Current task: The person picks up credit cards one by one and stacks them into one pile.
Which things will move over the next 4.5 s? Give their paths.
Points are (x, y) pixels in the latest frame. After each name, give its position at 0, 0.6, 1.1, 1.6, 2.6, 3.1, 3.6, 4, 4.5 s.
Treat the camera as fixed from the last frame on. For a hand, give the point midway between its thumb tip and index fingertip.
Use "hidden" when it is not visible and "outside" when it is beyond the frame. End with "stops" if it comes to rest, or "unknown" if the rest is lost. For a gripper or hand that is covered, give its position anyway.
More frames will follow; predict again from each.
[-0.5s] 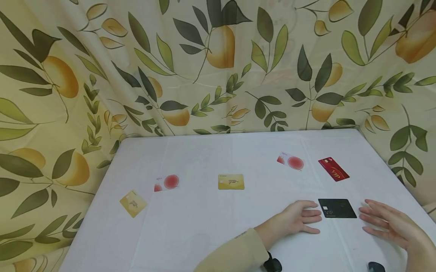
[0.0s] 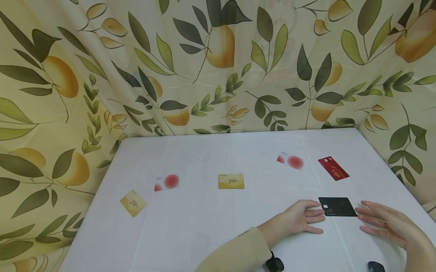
black credit card: (337, 207) (333, 206) (331, 204) (327, 203) (319, 197) (313, 190) (298, 183) (283, 180) (266, 176)
left hand: (326, 203) (322, 200) (320, 198) (315, 194) (312, 190) (306, 188) (293, 182) (278, 180) (261, 177)
right hand: (371, 203) (367, 201) (364, 199) (361, 199) (344, 197) (336, 191) (321, 182) (306, 178) (288, 175)

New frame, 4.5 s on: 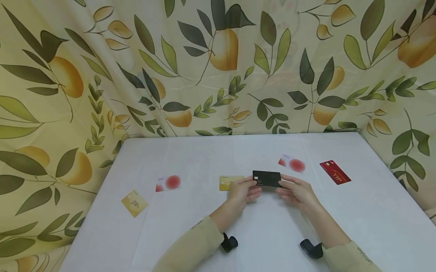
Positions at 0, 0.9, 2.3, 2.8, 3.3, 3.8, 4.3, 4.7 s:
black credit card: (267, 178) (242, 179) (232, 183) stops
left hand: (263, 179) (238, 180) (229, 184) (230, 184) (229, 184) (229, 184) (229, 180) (246, 171)
right hand: (289, 177) (263, 176) (251, 182) (250, 181) (250, 182) (251, 182) (261, 179) (282, 174)

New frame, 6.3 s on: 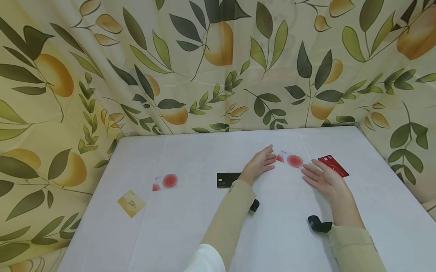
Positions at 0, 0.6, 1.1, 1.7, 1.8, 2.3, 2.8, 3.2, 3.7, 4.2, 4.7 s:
white card with red circles: (290, 159) (290, 160) (290, 162) (289, 163) (289, 163) (286, 166) (284, 168) (283, 170) (281, 171) (274, 168) (259, 168)
left hand: (280, 149) (282, 150) (280, 151) (280, 151) (279, 152) (277, 156) (279, 159) (278, 161) (278, 167) (271, 166) (256, 167)
right hand: (320, 158) (320, 158) (321, 157) (320, 159) (318, 158) (313, 161) (312, 164) (310, 166) (306, 169) (296, 169) (279, 170)

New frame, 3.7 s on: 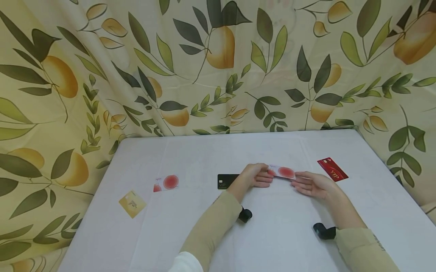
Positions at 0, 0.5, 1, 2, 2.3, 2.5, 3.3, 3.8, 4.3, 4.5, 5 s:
white card with red circles: (281, 172) (274, 169) (259, 170) (232, 177) (230, 179) stops
left hand: (278, 168) (271, 168) (256, 169) (229, 177) (228, 181) stops
right hand: (306, 171) (295, 170) (279, 171) (252, 178) (249, 179) (249, 180) (249, 181) (248, 181) (248, 183) (248, 182) (253, 180)

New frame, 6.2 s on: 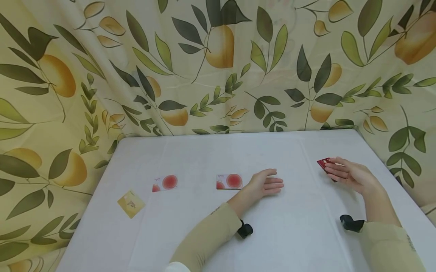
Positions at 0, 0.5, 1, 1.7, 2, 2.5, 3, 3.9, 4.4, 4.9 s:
red VIP card: (331, 168) (331, 168) (331, 168) (324, 171) (324, 172) (323, 173) (321, 174) (314, 180) (308, 178) (303, 173)
left hand: (284, 170) (299, 165) (304, 164) (315, 165) (314, 166) (312, 165) (310, 164) (309, 169) (309, 175) (303, 172)
right hand: (340, 157) (359, 151) (363, 153) (354, 155) (350, 158) (348, 160) (347, 163) (336, 170) (330, 169) (321, 170)

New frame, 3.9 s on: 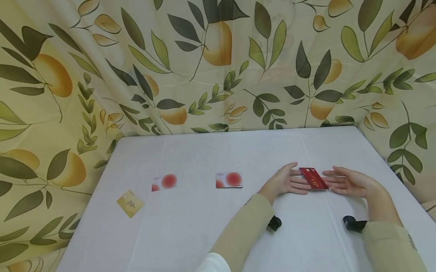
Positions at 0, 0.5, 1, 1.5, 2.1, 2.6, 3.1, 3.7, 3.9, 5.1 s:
red VIP card: (314, 178) (307, 176) (303, 171) (298, 171) (291, 181) (285, 185) (272, 171) (263, 168) (259, 168) (230, 178)
left hand: (308, 167) (309, 173) (303, 170) (299, 170) (286, 172) (280, 179) (269, 170) (261, 169) (257, 169) (226, 177)
right hand: (336, 168) (330, 167) (321, 168) (314, 170) (304, 175) (298, 179) (297, 169) (284, 170) (280, 169) (250, 176)

